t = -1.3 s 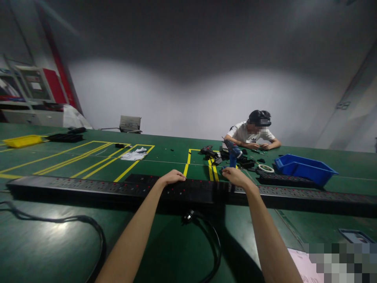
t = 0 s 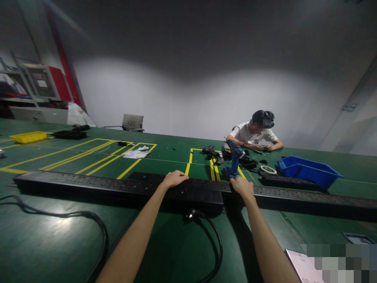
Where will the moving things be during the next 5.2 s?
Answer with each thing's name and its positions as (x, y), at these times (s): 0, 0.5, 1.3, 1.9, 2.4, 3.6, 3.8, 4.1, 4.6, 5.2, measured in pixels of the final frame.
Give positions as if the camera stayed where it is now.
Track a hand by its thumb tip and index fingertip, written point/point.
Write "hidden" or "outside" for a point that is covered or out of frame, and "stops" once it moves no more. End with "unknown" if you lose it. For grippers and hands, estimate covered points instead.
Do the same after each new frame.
black power plug with cord: (191, 215) (191, 215) (191, 215) (191, 215) (191, 215) (203, 205) (194, 181) (187, 177) (186, 177) (184, 178)
left hand: (188, 177)/(187, 179) (189, 178)/(188, 178) (183, 177)/(183, 177) (181, 177)/(182, 177) (181, 177)/(181, 177) (207, 208)/(206, 205) (194, 184)/(197, 183) (190, 179)/(193, 177) (189, 181)/(190, 177) (185, 180)/(188, 176)

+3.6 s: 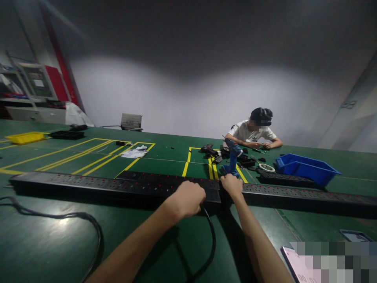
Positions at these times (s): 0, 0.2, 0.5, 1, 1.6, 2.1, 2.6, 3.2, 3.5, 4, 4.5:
black power plug with cord: (200, 204) (190, 180) (183, 176) stops
left hand: (203, 206)/(202, 204) (190, 183)/(193, 182) (186, 178)/(189, 176) (185, 180)/(187, 176) (181, 179)/(185, 175) (184, 179)/(188, 176) (186, 180)/(189, 174) stops

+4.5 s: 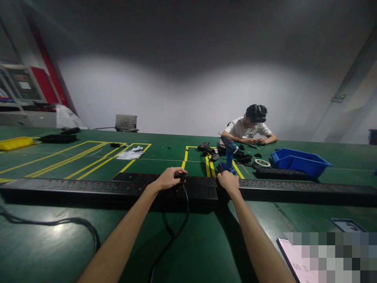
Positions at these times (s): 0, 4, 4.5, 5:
left hand: (184, 181)/(187, 174) (188, 164)/(183, 166) (188, 163)/(184, 170) unknown

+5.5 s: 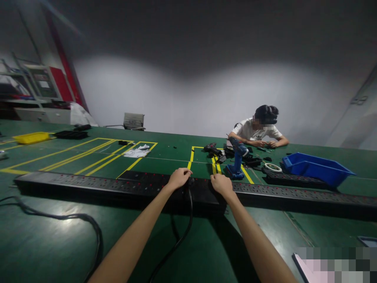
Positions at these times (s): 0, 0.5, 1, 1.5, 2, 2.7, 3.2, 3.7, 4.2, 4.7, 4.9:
left hand: (190, 172)/(193, 174) (189, 173)/(190, 177) (186, 176)/(190, 177) stops
right hand: (213, 175)/(215, 180) (214, 176)/(215, 180) (214, 176)/(215, 181) (213, 176)/(215, 181) (213, 176)/(215, 181) (213, 176)/(215, 181) (194, 186)/(191, 177) stops

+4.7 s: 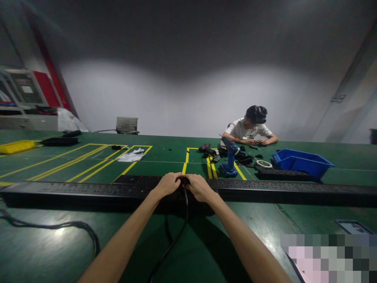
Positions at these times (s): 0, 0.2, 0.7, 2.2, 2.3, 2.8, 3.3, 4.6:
black power plug with cord: (184, 182) (185, 181) (184, 181) (184, 181) (184, 181) (185, 181) (184, 180) (191, 171)

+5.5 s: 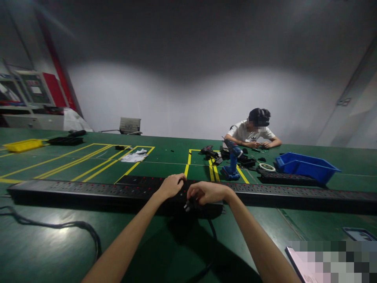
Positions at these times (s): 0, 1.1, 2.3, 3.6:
black power plug with cord: (192, 204) (186, 222) stops
long black power strip: (252, 193) (252, 192) (247, 193) (244, 192)
left hand: (183, 181)/(187, 180) (187, 180)/(186, 178) (180, 177)/(177, 180) (179, 178)/(176, 178)
right hand: (203, 201)/(189, 198) (237, 175)/(240, 180) (230, 176)/(233, 181) (228, 176)/(231, 181)

